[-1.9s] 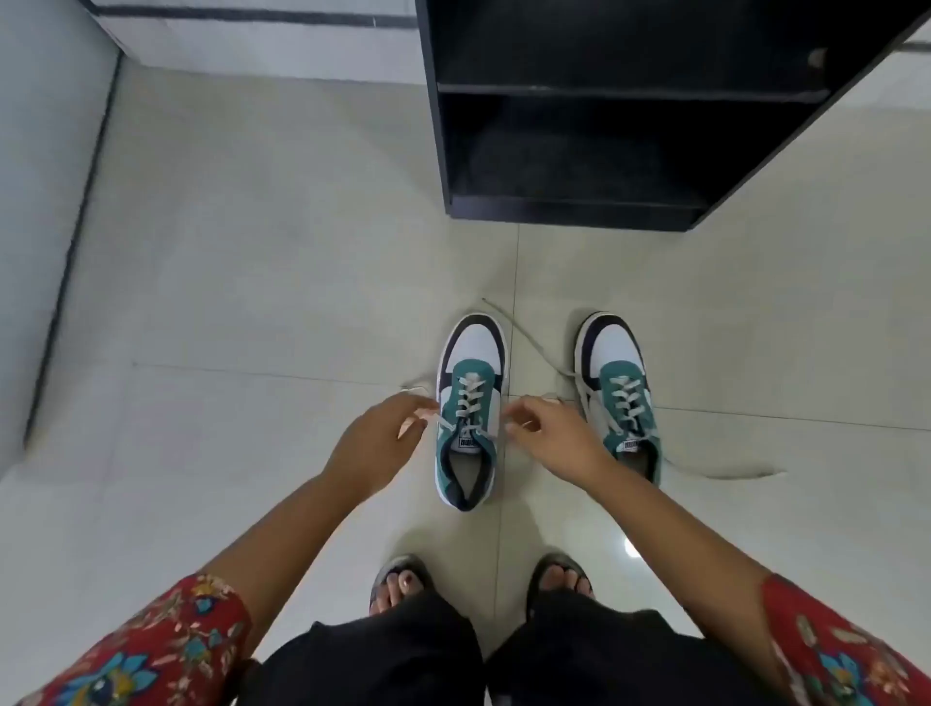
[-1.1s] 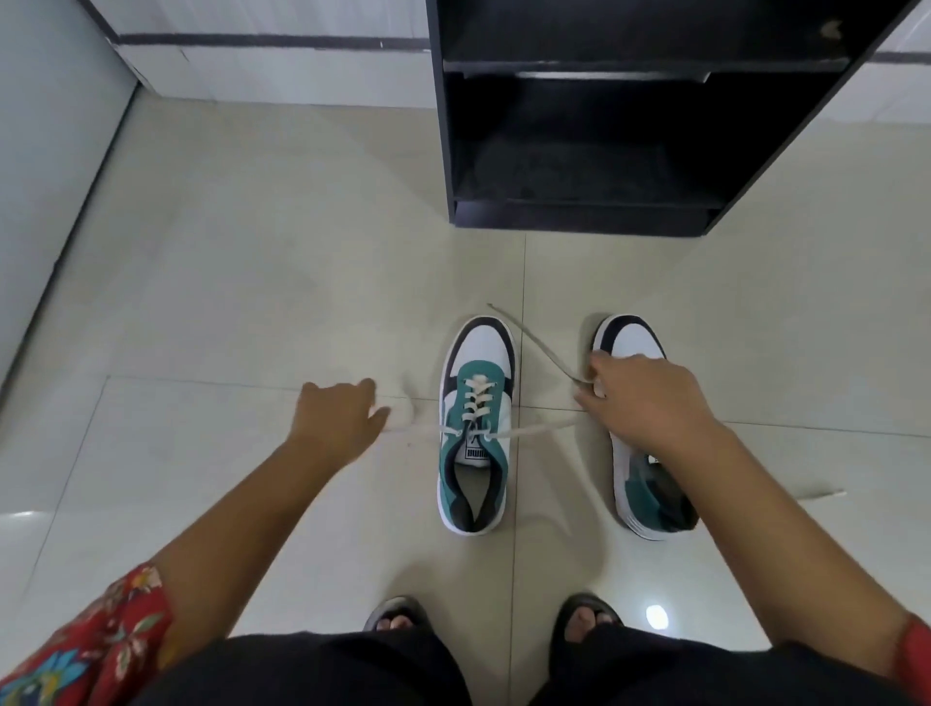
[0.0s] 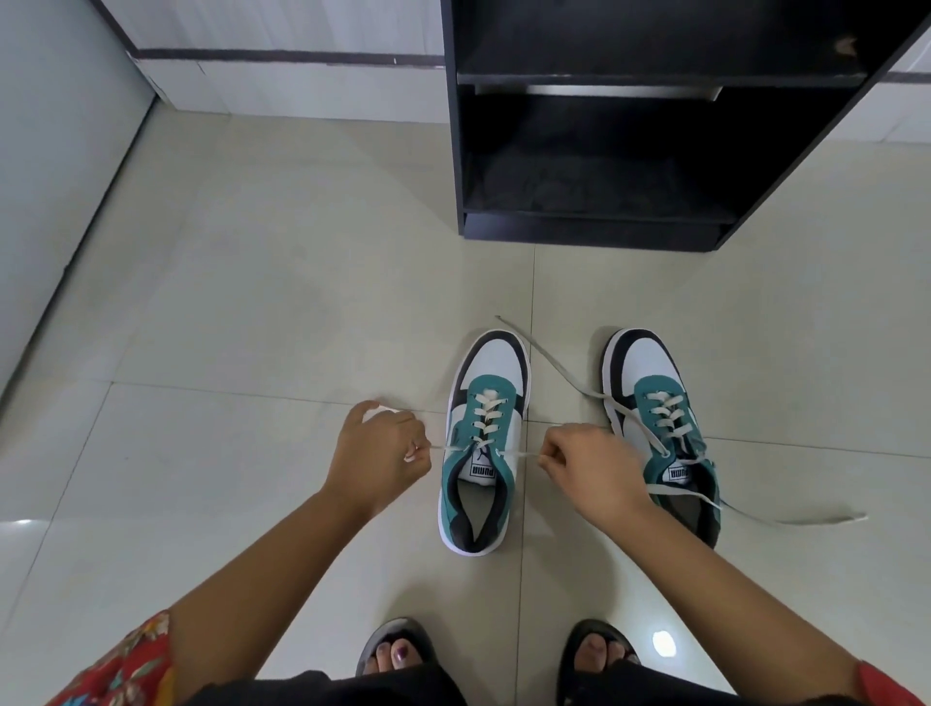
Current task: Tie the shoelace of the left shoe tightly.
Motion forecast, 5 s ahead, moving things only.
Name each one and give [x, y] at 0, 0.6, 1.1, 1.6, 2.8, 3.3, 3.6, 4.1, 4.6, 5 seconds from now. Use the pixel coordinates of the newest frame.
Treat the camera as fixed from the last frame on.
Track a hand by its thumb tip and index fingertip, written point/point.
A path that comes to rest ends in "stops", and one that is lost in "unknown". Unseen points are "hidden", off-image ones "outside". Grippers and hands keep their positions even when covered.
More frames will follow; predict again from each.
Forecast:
left hand: [417, 448]/[413, 459] [468, 431]/[458, 444] [467, 408]/[483, 395] [472, 406]/[480, 406] [390, 412]/[364, 434] [455, 442]/[457, 440] [445, 445]/[451, 442] [458, 453]/[464, 445] [418, 464]/[418, 460] [450, 446]/[460, 445]
right hand: [539, 451]/[545, 456] [498, 448]/[495, 450] [507, 426]/[486, 416] [489, 448]/[494, 446] [572, 433]/[603, 450] [499, 452]/[511, 455] [512, 452]/[518, 462] [507, 455]/[513, 469] [534, 479]/[536, 497] [496, 461]/[504, 464]

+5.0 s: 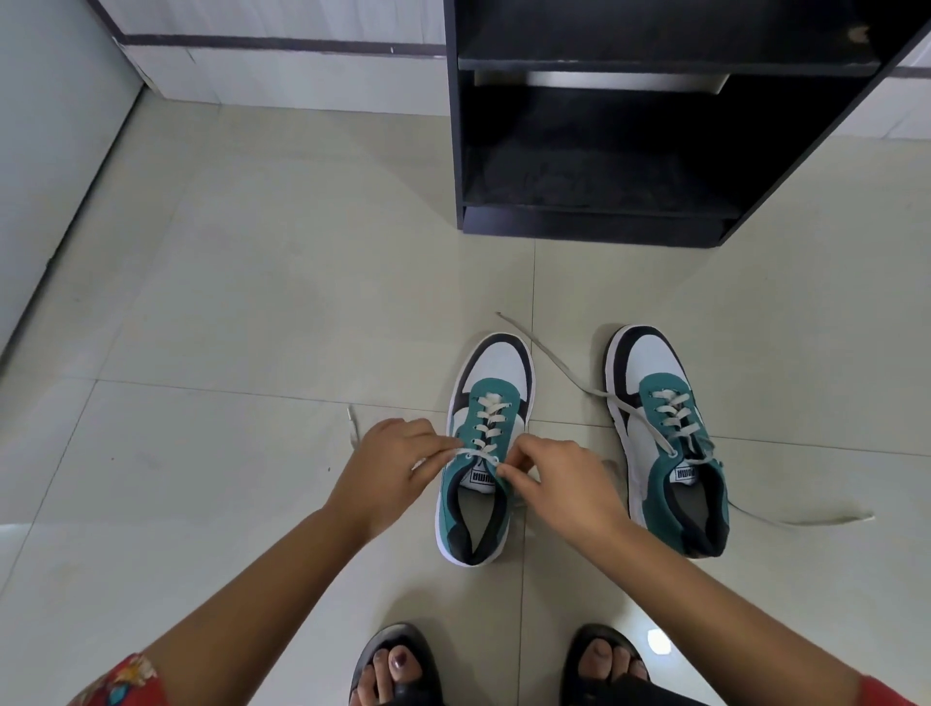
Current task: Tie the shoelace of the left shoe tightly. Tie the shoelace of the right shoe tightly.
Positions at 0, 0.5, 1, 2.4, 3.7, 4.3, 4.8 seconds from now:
left hand: [452, 446]/[461, 445] [440, 448]/[444, 454] [435, 400]/[456, 430] [476, 445]/[500, 422] [422, 427]/[424, 434] [430, 448]/[434, 423] [647, 418]/[647, 432]
right hand: [498, 461]/[507, 465] [514, 471]/[518, 477] [522, 424]/[497, 447] [488, 437]/[485, 437] [552, 431]/[573, 453] [551, 445]/[529, 468] [747, 450]/[725, 468]

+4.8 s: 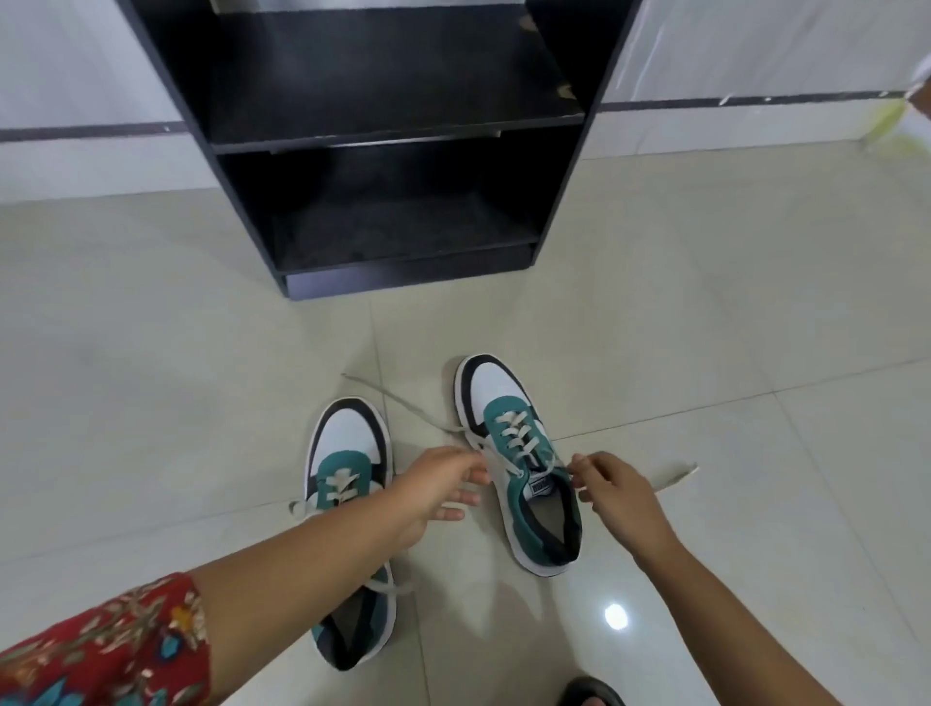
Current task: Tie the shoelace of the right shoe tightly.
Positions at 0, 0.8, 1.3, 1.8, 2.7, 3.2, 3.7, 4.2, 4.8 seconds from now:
left hand: [485, 450]/[491, 462] [511, 484]/[510, 465] [512, 475]/[501, 460] [461, 449]/[454, 454] [505, 445]/[493, 480] [536, 415]/[549, 432] [524, 400]/[497, 437] [526, 416]/[517, 449] [423, 453]/[424, 422]
right hand: [575, 452]/[564, 473] [553, 469]/[554, 463] [552, 473]/[555, 471] [577, 469]/[606, 490] [544, 457]/[553, 493] [533, 443]/[518, 448] [541, 454]/[547, 449] [536, 454]/[539, 462] [621, 499]/[627, 489]

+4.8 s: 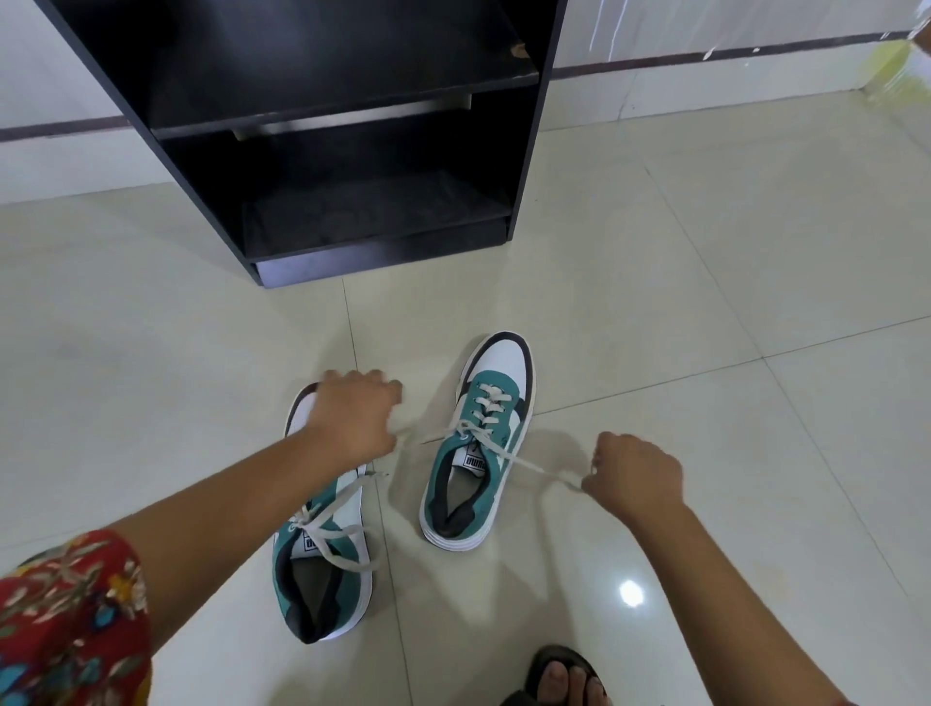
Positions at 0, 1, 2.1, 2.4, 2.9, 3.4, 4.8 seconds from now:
left hand: [394, 431]/[396, 401] [435, 444]/[438, 442] [470, 407]/[498, 412] [480, 417]/[482, 399] [484, 424]/[479, 418] [477, 416]/[476, 412] [432, 444]/[427, 440]
right hand: [596, 470]/[602, 460] [515, 458]/[518, 453] [497, 415]/[478, 420] [487, 422]/[492, 416] [506, 406]/[501, 410] [502, 396]/[490, 416] [545, 452]/[538, 470]

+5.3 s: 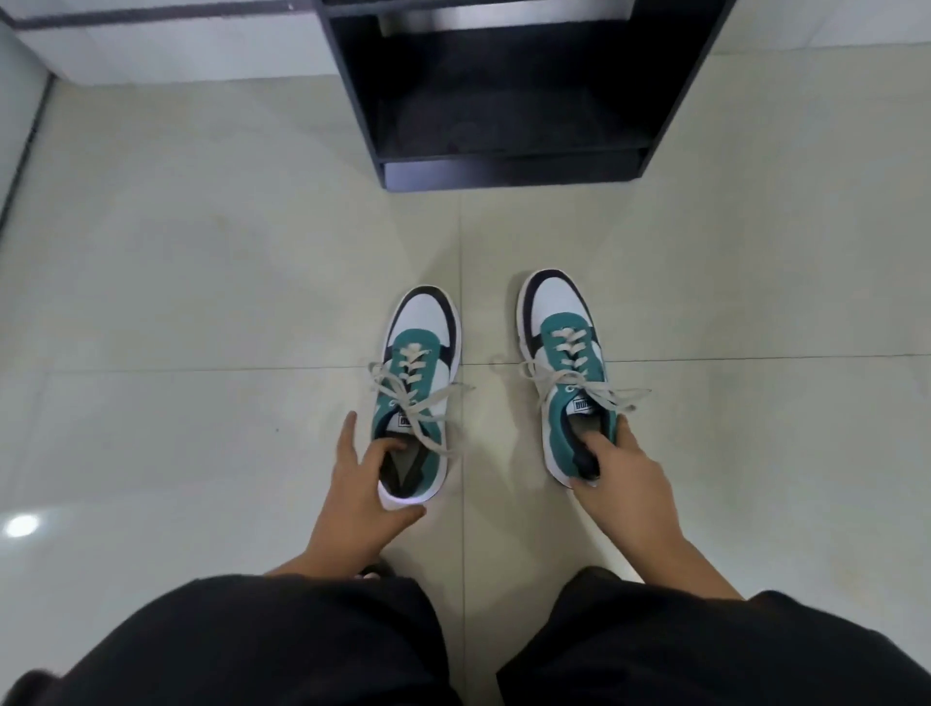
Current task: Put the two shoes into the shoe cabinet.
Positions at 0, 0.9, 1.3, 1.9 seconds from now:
teal and white sneaker with laces: [415, 396] outside outside outside
teal and white sneaker with laces: [567, 377] outside hidden outside
right hand: [572, 474]/[575, 433] outside unknown

